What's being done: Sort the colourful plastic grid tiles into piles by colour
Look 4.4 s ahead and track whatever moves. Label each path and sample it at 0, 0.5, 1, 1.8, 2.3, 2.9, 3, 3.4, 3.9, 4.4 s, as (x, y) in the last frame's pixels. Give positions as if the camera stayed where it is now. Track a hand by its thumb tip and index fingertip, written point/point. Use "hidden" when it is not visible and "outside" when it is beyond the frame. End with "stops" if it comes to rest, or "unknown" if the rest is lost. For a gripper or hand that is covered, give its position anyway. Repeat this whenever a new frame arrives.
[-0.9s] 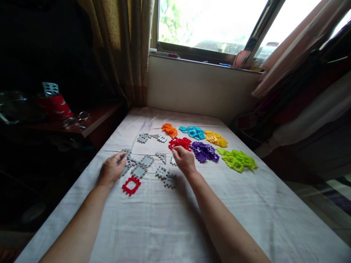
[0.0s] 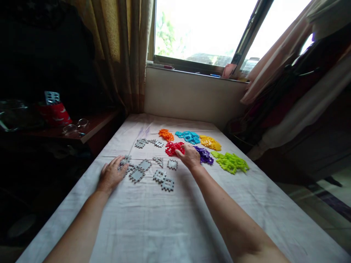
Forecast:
grey window tile: (168, 185) (168, 185) (168, 181) (156, 181) (173, 178) (189, 170) stops
grey square tile: (160, 176) (160, 176) (160, 176) (160, 176) (160, 176) (158, 183) (157, 183) (180, 172) (186, 173) (192, 173)
solid grey square tile: (137, 175) (137, 175) (137, 175) (137, 175) (137, 175) (137, 175) (137, 175) (137, 175) (137, 175) (147, 191)
solid grey square tile: (172, 164) (173, 162) (171, 161) (160, 167) (160, 171) stops
grey window tile: (159, 144) (159, 144) (160, 145) (158, 159) stops
left hand: (126, 164)/(126, 158) (138, 149)/(137, 144) (161, 145)/(160, 143) (141, 161)/(139, 155) (128, 159)/(129, 158) (111, 159)/(122, 158) (112, 158)/(123, 158) (118, 159)/(123, 158) (119, 159)/(124, 158) (124, 160)/(127, 159)
right hand: (176, 151)/(178, 150) (171, 165)/(173, 160) (161, 192)/(165, 169) (157, 193)/(160, 172) (176, 181)/(176, 174) (161, 188)/(162, 180) (157, 191)/(158, 182) (179, 180)/(182, 172) (175, 181)/(176, 177) (148, 194)/(152, 192)

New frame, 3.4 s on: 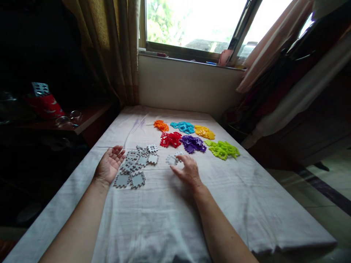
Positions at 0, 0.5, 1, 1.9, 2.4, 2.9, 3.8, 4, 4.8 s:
grey square tile: (172, 160) (178, 160) (183, 160) hidden hidden hidden hidden hidden hidden
solid grey square tile: (137, 180) (137, 180) (139, 176) (177, 162) stops
solid grey square tile: (152, 159) (152, 159) (152, 159) (152, 159) (158, 159) (190, 161) (191, 167) stops
solid grey square tile: (122, 180) (122, 180) (122, 180) (122, 180) (122, 180) (122, 180) (122, 180) (123, 183) (188, 163)
left hand: (111, 149)/(117, 148) (113, 149)/(117, 148) (117, 150)/(121, 149) (119, 151)/(122, 150) (119, 150)/(123, 149) (119, 150)/(122, 150) (111, 147)/(124, 150) stops
right hand: (171, 167)/(174, 160) (167, 168)/(168, 164) (142, 180)/(146, 179) (156, 164)/(157, 155) (165, 159)/(162, 159) (196, 158)/(193, 158) (146, 176)/(145, 171) (130, 189)/(132, 181) (195, 159)/(192, 158)

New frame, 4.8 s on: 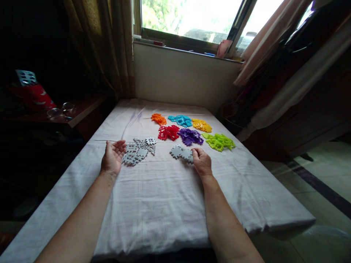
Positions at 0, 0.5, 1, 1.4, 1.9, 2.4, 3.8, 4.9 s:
solid grey square tile: (142, 153) (142, 153) (142, 153) (146, 151) (149, 149) (161, 148) (160, 150) (187, 150)
left hand: (107, 140)/(121, 142) (108, 140)/(121, 142) (109, 141)/(122, 142) (110, 141)/(123, 143) (112, 141)/(123, 142) (117, 140)/(126, 143) (134, 151)/(133, 148) (132, 151)/(133, 149)
right hand: (193, 150)/(190, 150) (194, 152)/(191, 152) (144, 161)/(144, 157) (132, 165)/(134, 158) (150, 155)/(151, 150) (187, 148)/(188, 144) (158, 155)/(161, 153) (192, 145)/(189, 145)

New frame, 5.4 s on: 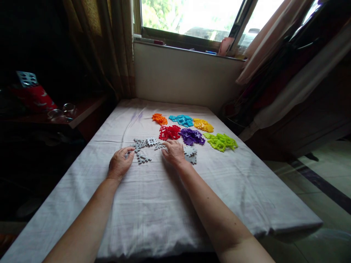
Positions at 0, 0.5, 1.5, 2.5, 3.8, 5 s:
grey window tile: (151, 142) (151, 142) (151, 142) (178, 146) hidden hidden
grey triangle tile: (159, 146) (158, 148) (169, 155) hidden hidden hidden
grey triangle tile: (143, 159) (143, 159) (143, 159) (143, 159) (169, 152) hidden
grey triangle tile: hidden hidden hidden (148, 143) (148, 143) (172, 148)
left hand: (132, 152)/(134, 150) (133, 152)/(134, 150) (132, 152)/(135, 151) (135, 153)/(136, 151) (172, 158)/(171, 150) (171, 153)/(170, 149)
right hand: (164, 149)/(163, 145) (163, 151)/(162, 151) (165, 153)/(163, 153) (177, 149)/(179, 143) (202, 147)/(200, 150) (201, 148)/(199, 151)

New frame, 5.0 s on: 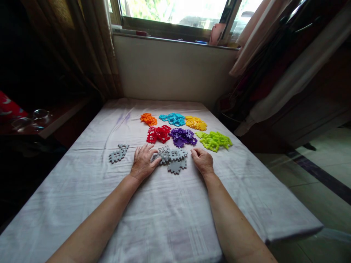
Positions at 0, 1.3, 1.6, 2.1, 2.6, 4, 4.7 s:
grey window tile: (117, 156) (156, 159) (162, 163) stops
grey triangle tile: (123, 148) (123, 148) (123, 148) (124, 148) (124, 145) (161, 156) (161, 156)
pile of green tiles: (214, 140) (214, 140) (214, 140) (214, 140) (214, 140) (206, 140) (179, 138)
pile of purple tiles: (183, 137) (183, 137) (183, 137) (183, 137) (183, 137) (183, 137) (168, 136)
left hand: (159, 158)/(158, 153) (155, 164)/(150, 152) (165, 170)/(162, 153) (126, 151)/(122, 145) (123, 149)/(126, 143) (121, 150)/(122, 147) (122, 150)/(123, 147)
right hand: (192, 150)/(190, 152) (192, 151)/(189, 152) (192, 151)/(189, 153) (191, 151)/(189, 153) (191, 151)/(189, 153) (210, 134)/(210, 133) (181, 134)/(181, 132)

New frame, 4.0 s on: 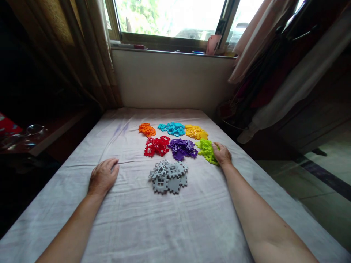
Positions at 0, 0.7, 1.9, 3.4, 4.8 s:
pile of green tiles: (207, 150) (179, 150) (120, 164) stops
pile of purple tiles: (183, 149) (167, 147) (162, 164) stops
pile of yellow tiles: (196, 132) (196, 132) (198, 134) (128, 159) (128, 159)
pile of blue tiles: (172, 129) (172, 129) (172, 129) (165, 130) (136, 142)
left hand: (117, 165)/(118, 161) (117, 165)/(119, 161) (109, 162)/(111, 159) (106, 160)/(109, 156) (104, 161)/(111, 155)
right hand: (212, 144)/(211, 144) (181, 146)/(180, 143) (203, 126)/(205, 127) (171, 123)/(176, 122) (185, 145)/(186, 142)

